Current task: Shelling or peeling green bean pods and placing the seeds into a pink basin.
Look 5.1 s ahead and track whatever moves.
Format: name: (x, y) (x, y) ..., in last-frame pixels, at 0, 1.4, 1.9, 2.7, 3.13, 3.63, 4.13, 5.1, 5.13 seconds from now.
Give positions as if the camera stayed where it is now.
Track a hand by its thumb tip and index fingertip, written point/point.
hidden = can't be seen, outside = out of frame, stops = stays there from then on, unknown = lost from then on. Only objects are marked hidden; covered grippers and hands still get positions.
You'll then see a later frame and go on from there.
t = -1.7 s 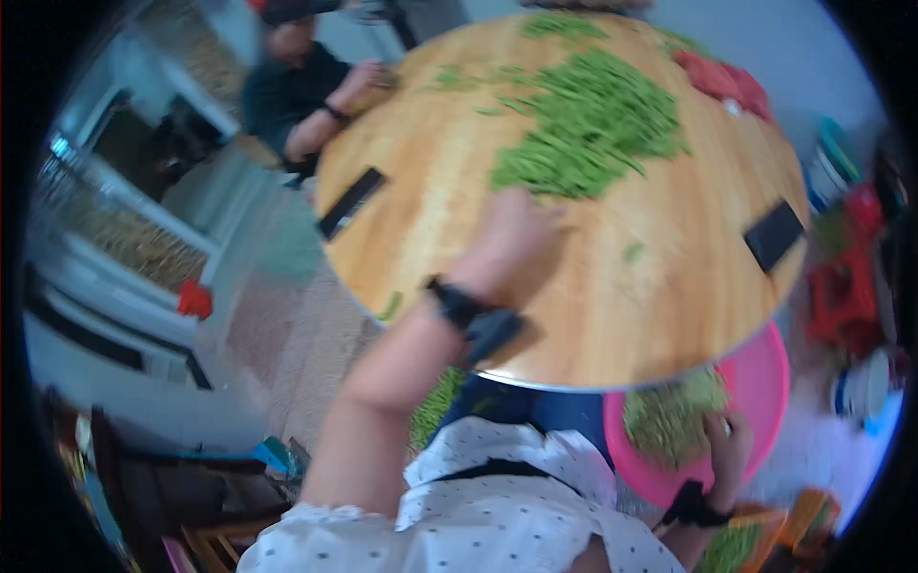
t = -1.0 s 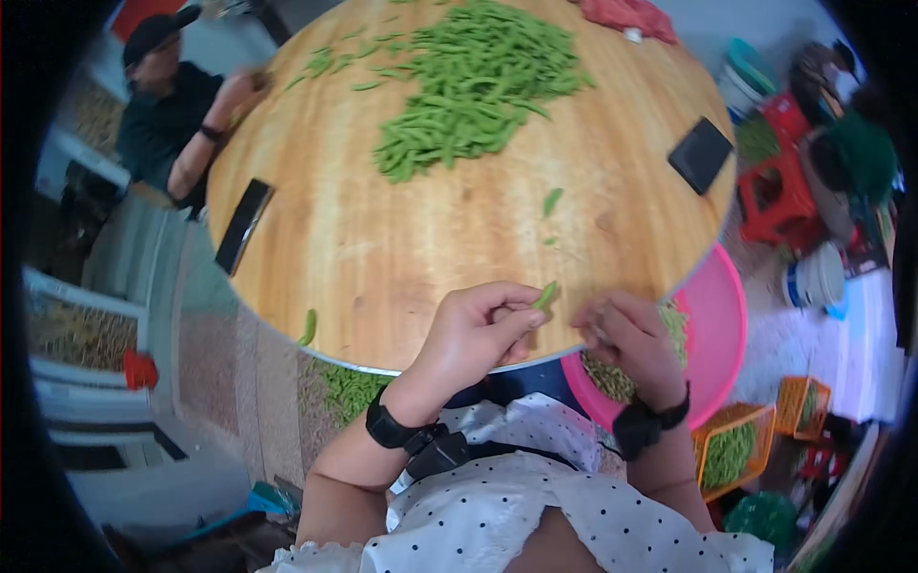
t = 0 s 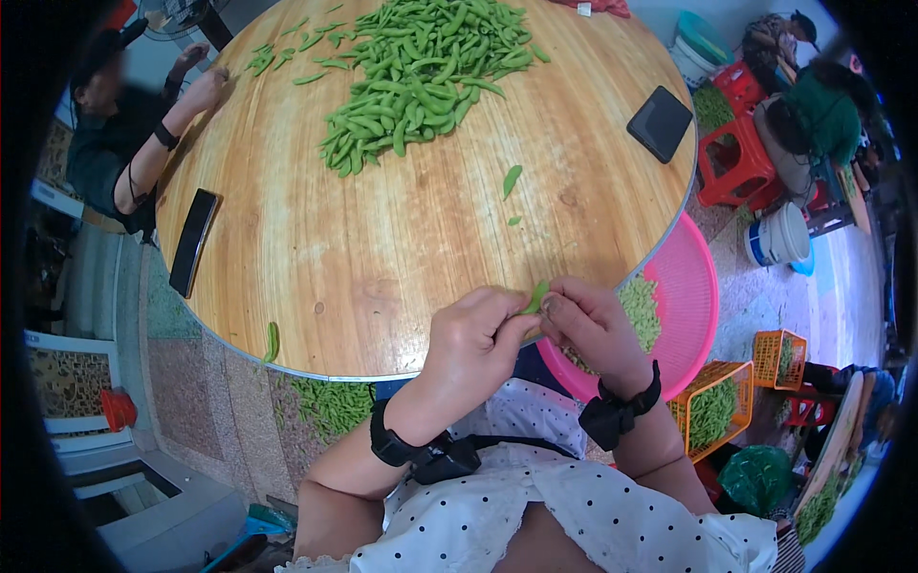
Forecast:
green bean pod: (535, 298) (626, 343) (623, 341) hidden hidden hidden hidden hidden hidden
handful of green bean pods: (356, 140) (356, 140) (356, 140) (428, 101) (455, 183) (442, 184) (426, 184) stops
green bean pod: hidden hidden hidden hidden hidden hidden (494, 169) (562, 317) (570, 313)
small white-wrapped shelling tool: (549, 311) (651, 345) (642, 342) (677, 317) (663, 303) (668, 296) (641, 280) (586, 332) (587, 330)
left hand: (534, 315)/(527, 304) (611, 343)/(612, 325) (623, 341)/(629, 325) (421, 107)/(383, 66) (462, 186)/(451, 142) (500, 103)/(504, 99) (506, 196)/(495, 176) (553, 332)/(552, 321) (554, 329)/(553, 318)
right hand: (549, 302)/(547, 321) (636, 346)/(642, 330) (622, 351)/(622, 342) (656, 315)/(656, 311) (646, 305)/(645, 301) (651, 283)/(653, 290) (629, 279)/(627, 272) (573, 332)/(576, 314) (572, 331)/(581, 308)

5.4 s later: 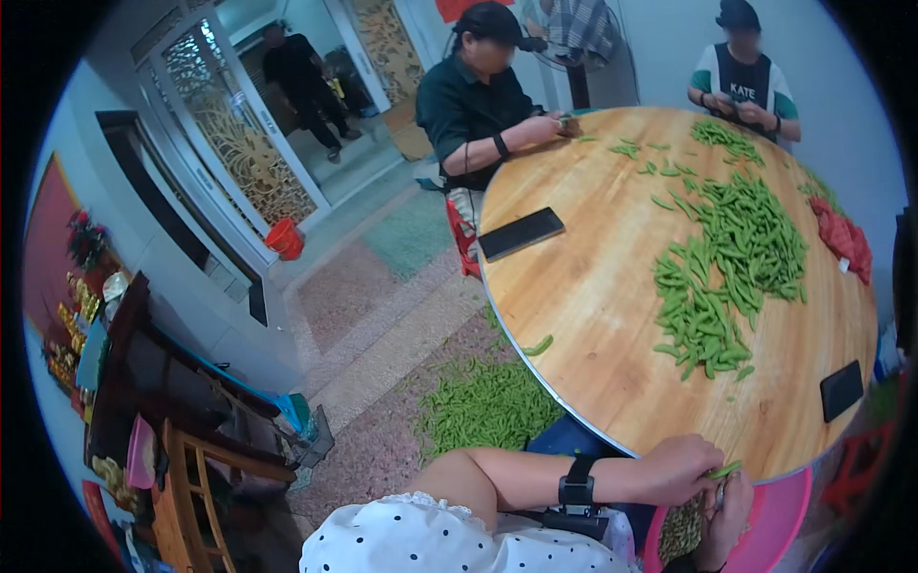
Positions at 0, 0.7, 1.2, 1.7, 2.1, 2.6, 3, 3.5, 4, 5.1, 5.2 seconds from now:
green bean pod: (724, 471) (716, 469) (711, 477) (723, 490) (717, 495) (715, 497) (726, 510) hidden hidden hidden hidden
small white-wrapped shelling tool: (720, 494) (710, 493) (715, 508) (720, 525) (713, 520) (712, 521) (711, 522) (730, 560) (723, 550) (722, 540) (723, 540)
left hand: (704, 484)/(705, 473) (704, 479)/(696, 469) (698, 487)/(696, 476) (707, 494)/(716, 490) (699, 504)/(708, 495) (700, 505)/(711, 495) (725, 505)/(716, 513) (702, 540)/(709, 539) (715, 541)/(715, 537) (708, 527)/(698, 531) (706, 527)/(697, 531)
right hand: (739, 474)/(722, 482) (731, 472)/(718, 483) (706, 484)/(703, 489) (734, 510)/(716, 512) (729, 506)/(709, 510) (717, 504)/(706, 519) (715, 522)/(706, 530) (717, 549)/(723, 549) (719, 552)/(723, 539) stops

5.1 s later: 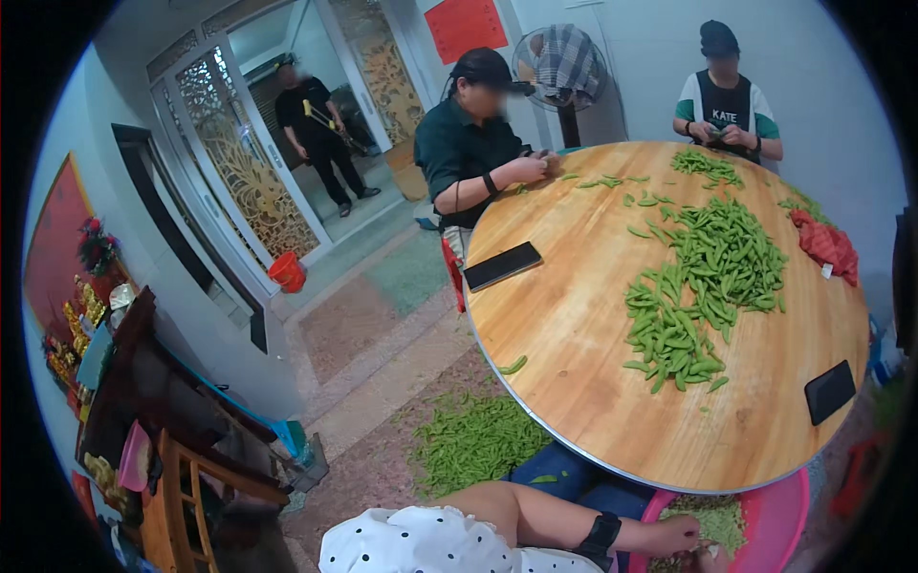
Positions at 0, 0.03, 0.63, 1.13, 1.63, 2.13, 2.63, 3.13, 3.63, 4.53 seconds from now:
green bean pod: hidden hidden hidden hidden hidden (708, 527) (679, 542) (579, 499) hidden hidden
green bean pod: hidden hidden hidden hidden hidden hidden hidden hidden (647, 339) (684, 482)
small white-wrapped shelling tool: (711, 552) (713, 552) (709, 553) (714, 562) (718, 553) (722, 542) (694, 556) outside (740, 543) (687, 501)
left hand: (698, 542)/(688, 546) (697, 542)/(687, 546) (694, 542)/(685, 545) (695, 543)/(689, 546) (699, 550)/(697, 547) (705, 520)/(707, 525) (678, 539)/(670, 544) (571, 492)/(573, 490) (636, 354)/(641, 342) (670, 492)/(677, 488)
right hand: (708, 558)/(716, 547) (711, 557)/(718, 547) (702, 552)/(708, 544) (709, 560)/(716, 556) (692, 566)/(702, 553) (717, 533)/(710, 540) (680, 548)/(688, 543) (709, 569)/(714, 563) (732, 531)/(732, 531) (698, 491)/(679, 497)

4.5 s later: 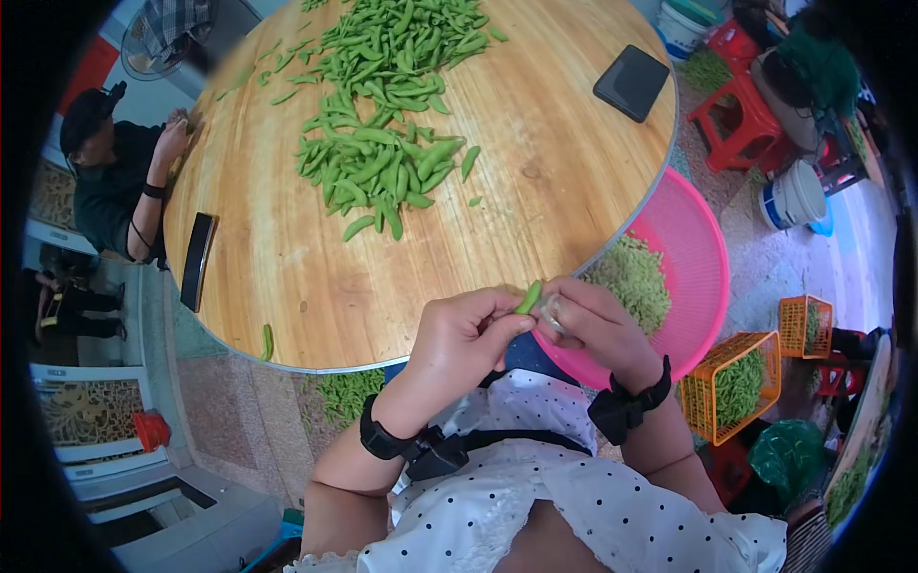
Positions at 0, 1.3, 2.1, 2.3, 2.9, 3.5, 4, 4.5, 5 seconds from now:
green bean pod: (528, 298) (578, 308) (610, 327) (602, 320) (453, 369) hidden hidden hidden hidden
green bean pod: hidden hidden hidden hidden hidden hidden (495, 214) (499, 230) (571, 286)
small white-wrapped shelling tool: (552, 317) (593, 324) (648, 317) (654, 315) (658, 299) (654, 287) (549, 238) (603, 279) (604, 295)
left hand: (524, 320)/(529, 307) (563, 304)/(573, 316) (604, 329)/(600, 340) (600, 324)/(597, 337) (438, 393)/(449, 370) (433, 160)/(421, 152) (469, 231)/(477, 205) (520, 259)/(519, 238) (559, 311)/(566, 280)
right hand: (555, 299)/(539, 318) (593, 327)/(587, 325) (632, 324)/(630, 313) (638, 317)/(640, 303) (643, 306)/(639, 296) (638, 286)/(637, 287) (521, 243)/(528, 243) (579, 270)/(574, 267) (610, 282)/(590, 288)

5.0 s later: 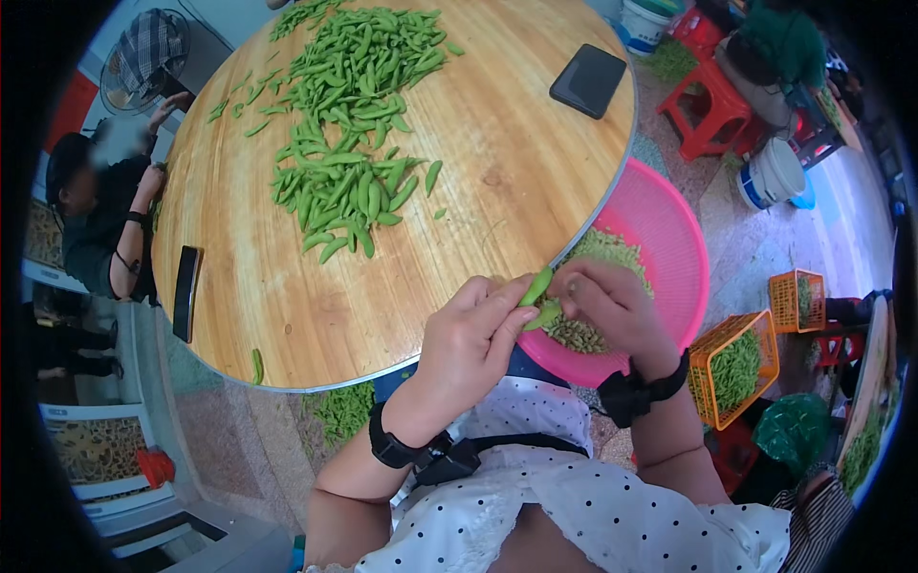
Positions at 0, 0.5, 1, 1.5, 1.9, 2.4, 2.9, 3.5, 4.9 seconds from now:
green bean pod: (536, 286) (547, 289) (544, 291) (559, 301) (587, 306) (603, 322) (598, 315) (587, 311) hidden
small white-wrapped shelling tool: (571, 291) (569, 313) (560, 317) (571, 314) (642, 301) (634, 311) (628, 315) (648, 301) hidden
left hand: (527, 312)/(531, 281) (543, 318)/(543, 283) (536, 319)/(537, 286) (547, 306)/(552, 298) (575, 312)/(572, 317) (597, 325)/(599, 328) (587, 320)/(595, 283) (574, 329)/(575, 291) (584, 324)/(578, 325)
right hand: (575, 278)/(557, 287) (570, 291)/(553, 311) (556, 296)/(545, 312) (571, 308)/(562, 319) (608, 309)/(610, 306) (615, 318)/(610, 312) (609, 319)/(610, 303) (620, 306)/(622, 288) (595, 319)/(595, 313)

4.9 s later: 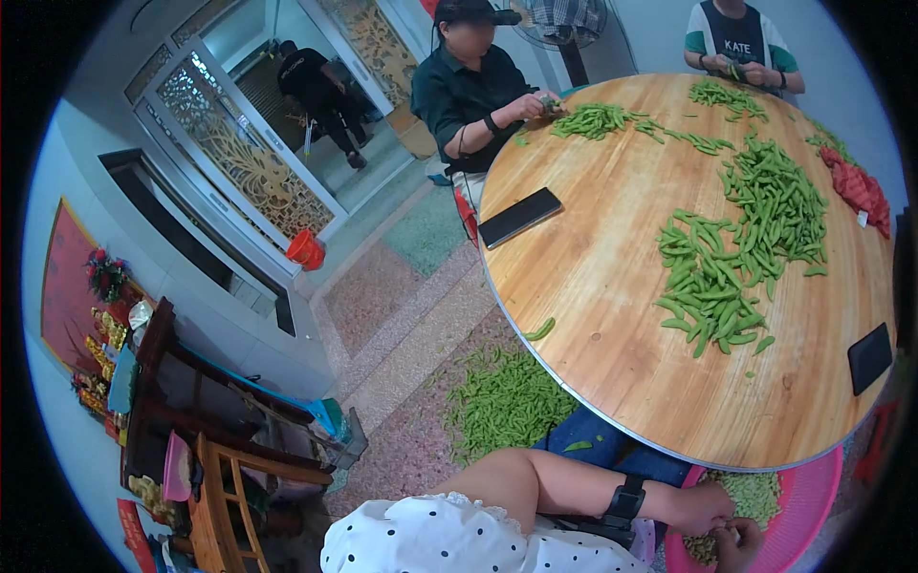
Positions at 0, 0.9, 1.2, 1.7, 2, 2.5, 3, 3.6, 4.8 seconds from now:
green bean pod: hidden hidden hidden hidden hidden (739, 361) (746, 471) (751, 500) (716, 540)
small white-wrapped shelling tool: hidden (721, 568) (726, 566) (752, 518) (768, 504) (757, 499) (744, 493) (748, 513) (731, 552)
left hand: (717, 524)/(714, 521) (720, 524)/(738, 501) (707, 541)/(734, 526) (674, 379)/(671, 363) (727, 332)/(729, 324) (732, 369)/(737, 375) (735, 485)/(740, 475) (741, 510)/(747, 499) (716, 538)/(709, 541)
right hand: (734, 525)/(737, 522) (712, 560)/(717, 554) (716, 558)/(724, 552) (738, 513)/(742, 505) (762, 486)/(762, 481) (777, 446)/(767, 445) (756, 485)/(734, 494) (754, 509)/(738, 518) (721, 547)/(725, 541)

